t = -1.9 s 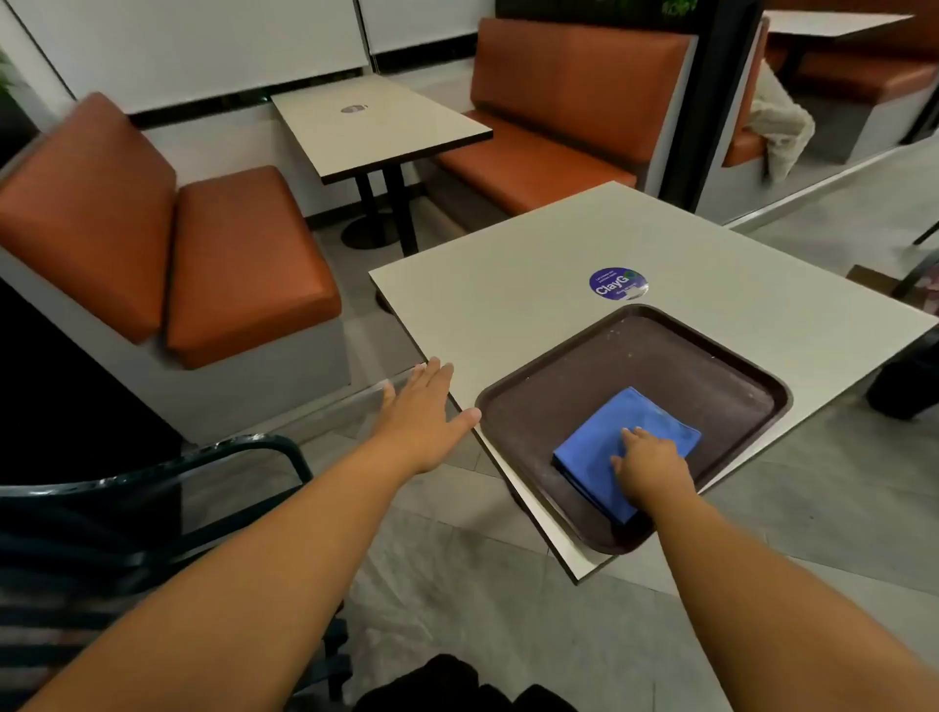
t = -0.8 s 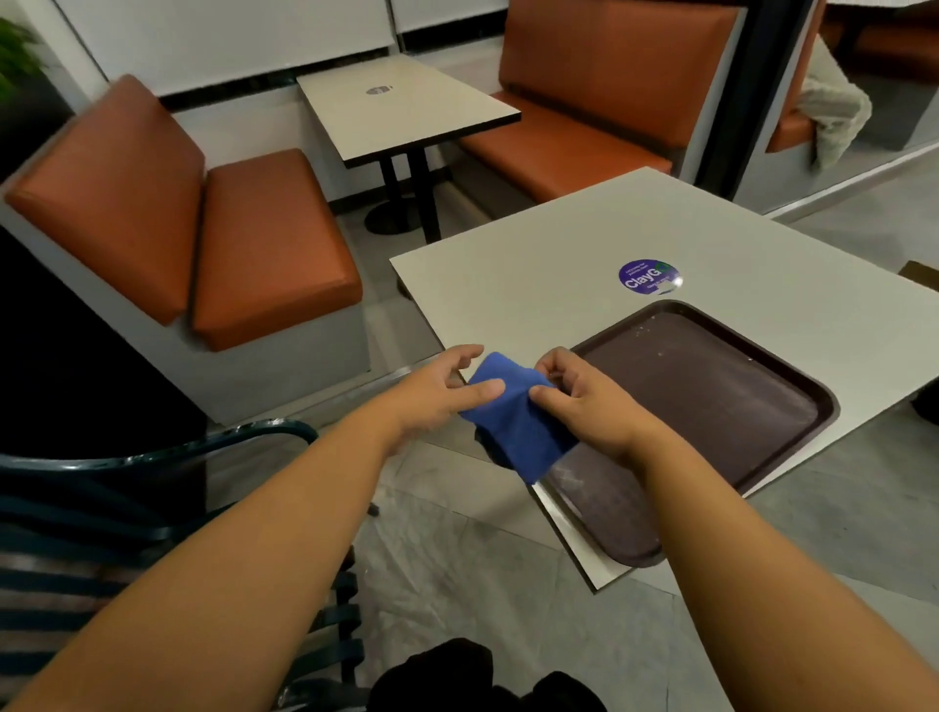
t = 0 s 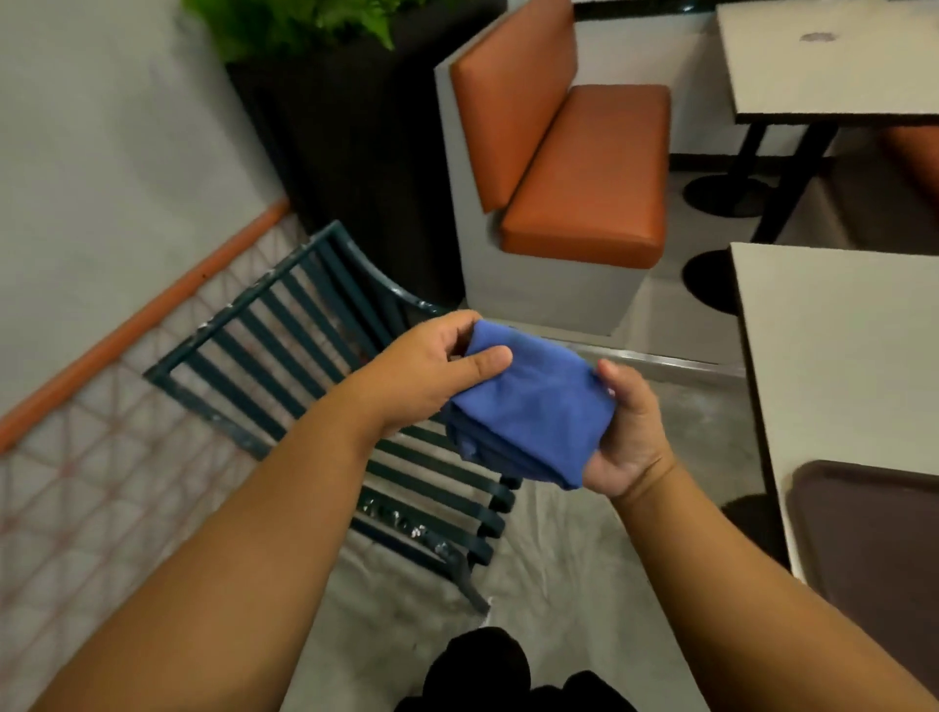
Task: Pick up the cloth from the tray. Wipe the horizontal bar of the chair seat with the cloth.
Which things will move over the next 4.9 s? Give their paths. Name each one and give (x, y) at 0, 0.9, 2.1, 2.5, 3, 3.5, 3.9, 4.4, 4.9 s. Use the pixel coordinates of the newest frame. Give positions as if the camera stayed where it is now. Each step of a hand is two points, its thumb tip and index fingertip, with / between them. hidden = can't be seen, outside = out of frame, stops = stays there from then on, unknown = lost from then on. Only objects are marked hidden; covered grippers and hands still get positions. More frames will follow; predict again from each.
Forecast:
blue cloth: (531, 404) (448, 531) (450, 565) (455, 573) (465, 587) (460, 580) (460, 580) (435, 532) (419, 535)
left hand: (509, 357)/(503, 359) (384, 485)/(385, 483) (416, 545)/(421, 542) (422, 540)/(422, 542) (425, 541)/(418, 545) (424, 542)/(418, 543) (424, 542)/(419, 542) (404, 538)/(416, 537) (373, 533)/(416, 532)
right hand: (577, 362)/(497, 368) (442, 505)/(417, 501) (444, 551)/(455, 528) (461, 541)/(446, 537) (463, 554)/(455, 565) (456, 558)/(459, 552) (457, 553)/(459, 554) (427, 534)/(428, 503) (408, 551)/(411, 516)

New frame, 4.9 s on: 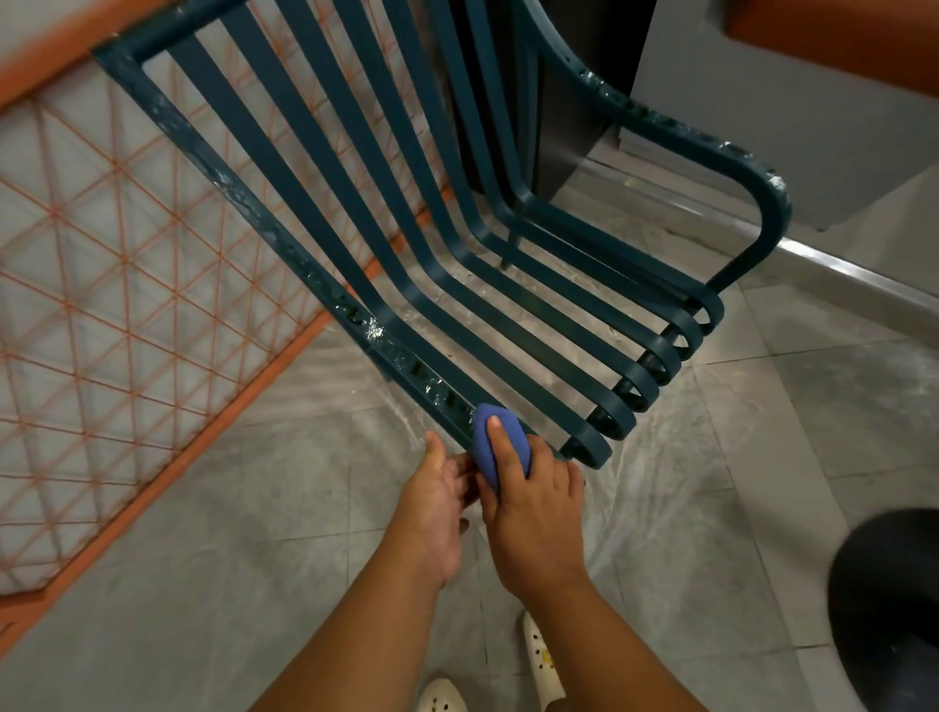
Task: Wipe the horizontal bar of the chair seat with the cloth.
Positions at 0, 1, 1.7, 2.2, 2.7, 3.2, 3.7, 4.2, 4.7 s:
blue cloth: (500, 445) (509, 430) (510, 446) (503, 443) (469, 432) (467, 433) (476, 420) (496, 456) (460, 412)
left hand: (437, 431)/(500, 446) (417, 428)/(479, 449) (413, 422)/(474, 440) (404, 424)/(469, 442) (389, 430)/(451, 446) (371, 428)/(439, 444) (372, 429)/(439, 441) (385, 414)/(453, 425) (393, 400)/(459, 416)
right hand: (484, 474)/(500, 421) (523, 398)/(507, 412) (515, 427)/(515, 423) (507, 407)/(507, 426) (459, 464)/(454, 418) (461, 455)/(465, 394) (458, 464)/(447, 418) (484, 393)/(476, 419) (453, 430)/(463, 368)

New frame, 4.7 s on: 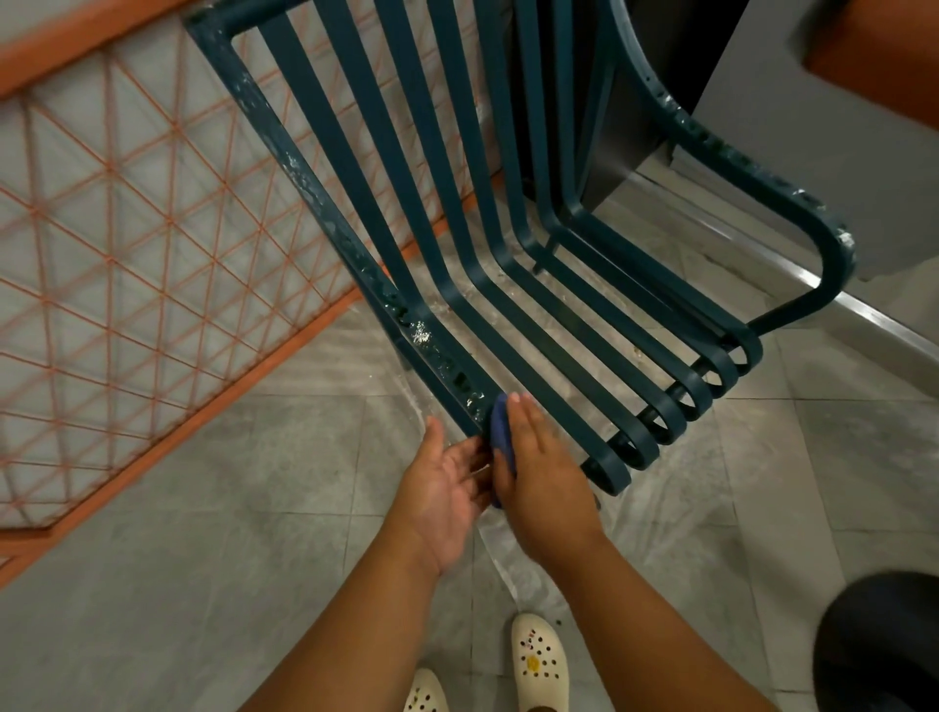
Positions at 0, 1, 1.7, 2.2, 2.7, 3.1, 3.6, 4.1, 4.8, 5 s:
blue cloth: (503, 433) (483, 413) (487, 415) (505, 443) (494, 428) (463, 430) (486, 396) (462, 370) (460, 369) (452, 376)
left hand: (440, 413)/(497, 434) (400, 420)/(449, 436) (395, 432)/(449, 447) (398, 438)/(452, 454) (421, 426)/(461, 441) (472, 410)/(480, 397) (487, 409)/(483, 379) (487, 387)/(469, 366) (484, 381)/(469, 372) (469, 370)/(453, 357)
right hand: (494, 450)/(511, 390) (478, 446)/(476, 407) (476, 469)/(467, 417) (478, 407)/(491, 427) (480, 471)/(464, 421) (490, 412)/(477, 402) (516, 411)/(506, 462) (507, 395)/(534, 365) (512, 396)/(520, 391) (511, 397)/(520, 393)

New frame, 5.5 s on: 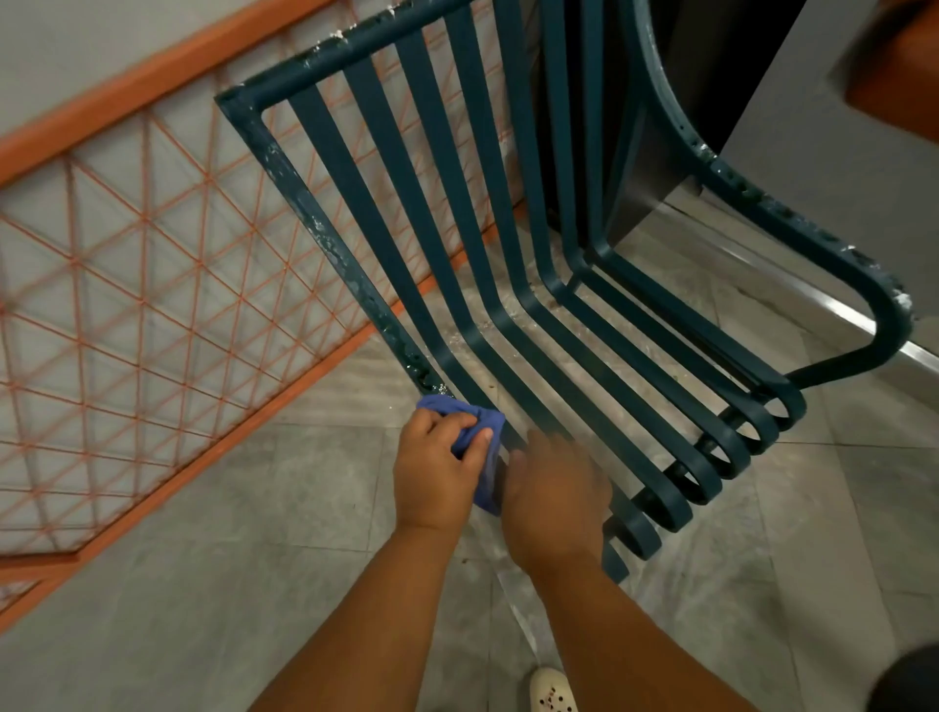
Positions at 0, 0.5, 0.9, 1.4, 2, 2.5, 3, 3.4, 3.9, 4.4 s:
blue cloth: (468, 440) (459, 424) (457, 421) (434, 390) (448, 418) (454, 430) (455, 423) (431, 385) (425, 359) (424, 361)
left hand: (486, 430)/(470, 417) (473, 417)/(460, 411) (470, 412)/(458, 414) (445, 374)/(431, 378) (464, 404)/(441, 403) (464, 406)/(447, 424) (462, 387)/(432, 414) (455, 375)/(414, 372) (455, 372)/(438, 353) (450, 382)/(441, 366)
right hand: (520, 449)/(530, 421) (490, 496)/(479, 450) (487, 501)/(475, 458) (493, 476)/(475, 466) (493, 475)/(477, 462) (489, 490)/(477, 454) (489, 492)/(477, 469) (492, 474)/(476, 457) (491, 474)/(477, 440) (493, 465)/(480, 450)

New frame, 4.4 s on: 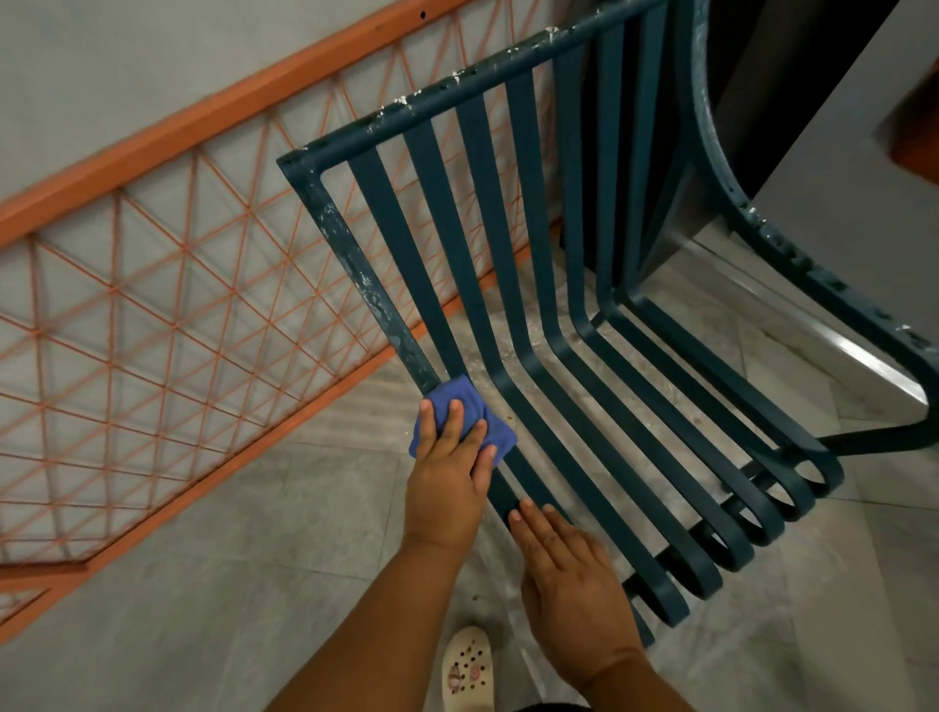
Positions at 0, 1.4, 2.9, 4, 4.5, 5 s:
blue cloth: (462, 421) (438, 379) (404, 354) (387, 329) (386, 327) (365, 297)
left hand: (488, 447)/(477, 425) (454, 408)/(444, 388) (425, 346)/(386, 348) (408, 314)/(367, 315) (406, 315)/(365, 314) (383, 284)/(342, 283)
right hand: (533, 544)/(515, 518) (473, 464)/(488, 414) (453, 450)/(464, 412) (445, 432)/(452, 387) (423, 349)/(443, 320) (411, 367)/(430, 339)

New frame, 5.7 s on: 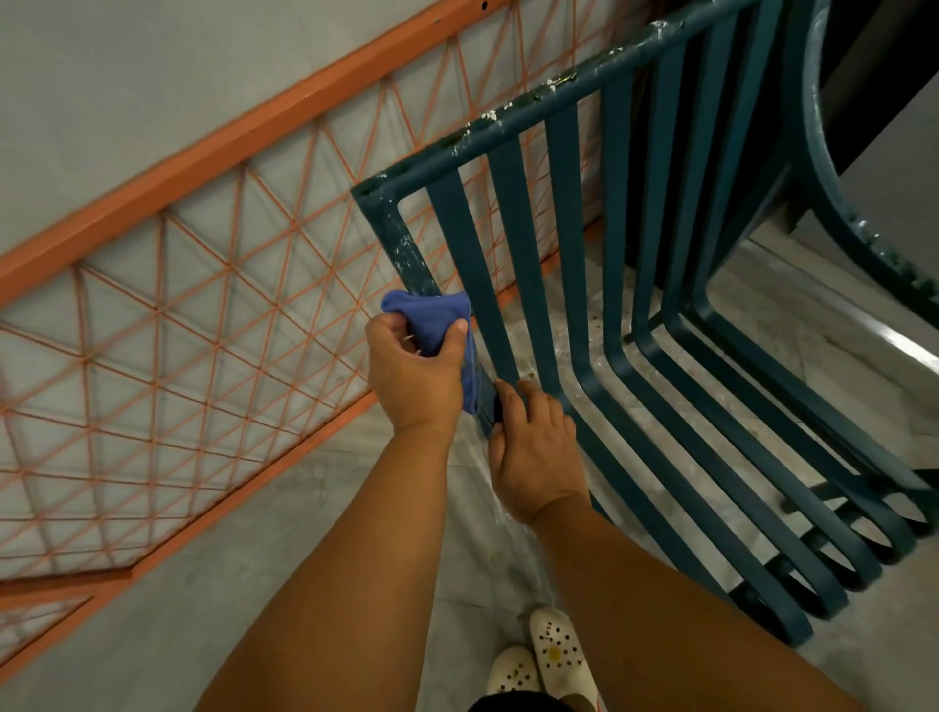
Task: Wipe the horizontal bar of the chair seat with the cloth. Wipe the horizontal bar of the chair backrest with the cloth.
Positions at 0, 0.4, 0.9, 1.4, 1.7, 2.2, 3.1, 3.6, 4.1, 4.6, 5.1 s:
blue cloth: (436, 332) (440, 337) (439, 336) (443, 342) (422, 302) (432, 325) (407, 289) (395, 248) (387, 253) (418, 286) (412, 273)
left hand: (462, 318)/(416, 314) (460, 328)/(411, 319) (463, 322)/(415, 318) (467, 329)/(421, 324) (448, 292)/(395, 287) (441, 322)/(427, 291) (403, 263)/(383, 257) (336, 196)/(368, 238) (302, 244)/(305, 243) (312, 249)/(315, 246) (319, 245)/(326, 242)
right hand: (496, 421)/(502, 381) (496, 424)/(502, 381) (497, 424)/(503, 385) (497, 425)/(505, 386) (494, 421)/(503, 385) (495, 420)/(503, 385) (487, 406)/(492, 362) (401, 290)/(416, 259) (380, 307)/(382, 238) (432, 296)/(422, 258) (417, 266)/(428, 228)

